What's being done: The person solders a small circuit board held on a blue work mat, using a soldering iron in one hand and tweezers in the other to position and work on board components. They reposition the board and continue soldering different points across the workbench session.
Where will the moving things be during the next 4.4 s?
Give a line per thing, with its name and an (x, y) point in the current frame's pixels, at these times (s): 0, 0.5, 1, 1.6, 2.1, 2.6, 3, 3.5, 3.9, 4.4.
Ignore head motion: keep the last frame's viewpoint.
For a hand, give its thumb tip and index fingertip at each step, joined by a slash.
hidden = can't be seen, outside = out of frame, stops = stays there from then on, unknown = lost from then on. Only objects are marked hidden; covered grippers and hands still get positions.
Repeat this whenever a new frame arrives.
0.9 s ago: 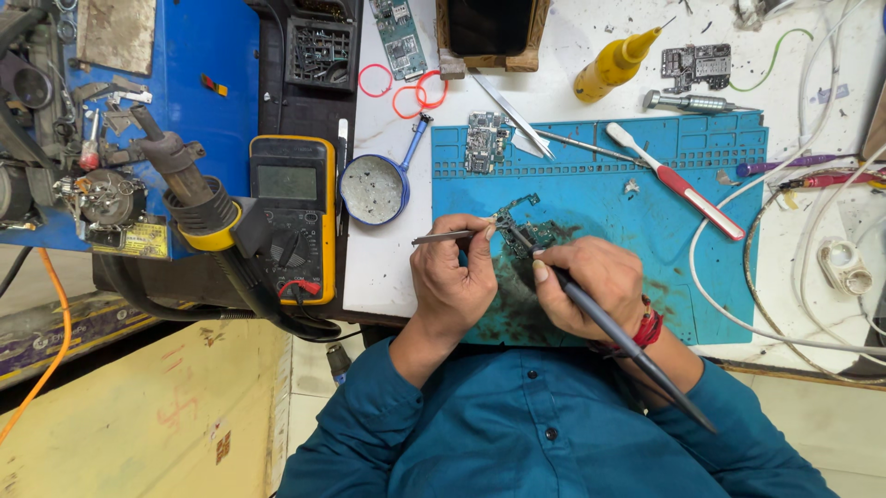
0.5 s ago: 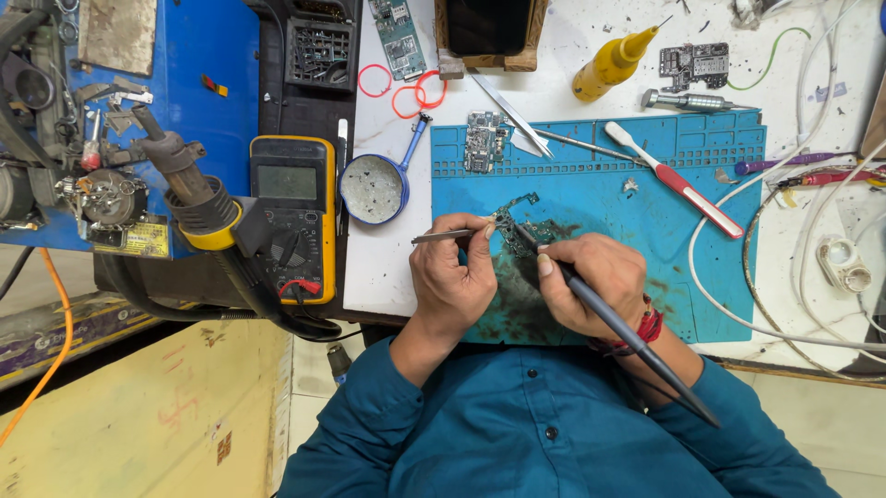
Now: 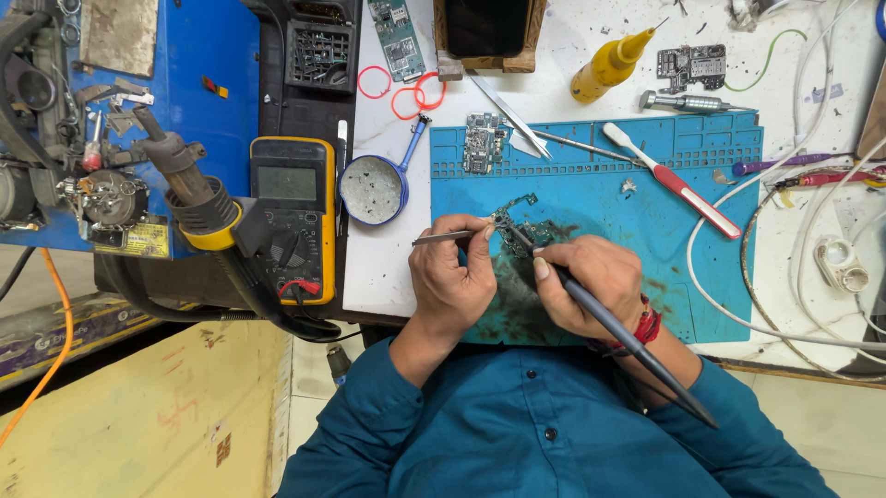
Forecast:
dark gray soldering iron: (581, 296) (582, 291) (589, 279) (545, 263) (552, 254) (585, 265) (581, 280) (580, 285) stops
metal tweezers: (455, 235) (456, 235) (455, 231) (426, 253) (437, 226) (442, 232) stops
small green circuit board with long narrow arm: (522, 232) (522, 232) (522, 232) (507, 222) (505, 228) stops
left hand: (489, 224)/(481, 224) (490, 225)/(482, 225) (488, 222)/(482, 221) (460, 245)/(447, 234) (472, 223)/(460, 213) (476, 227)/(466, 223) stops
right hand: (542, 260)/(544, 255) (545, 258)/(547, 252) (548, 239)/(548, 226) (515, 253)/(524, 223) (510, 259)/(534, 209) (545, 246)/(559, 229) (536, 254)/(542, 244) (536, 257)/(542, 248) stops

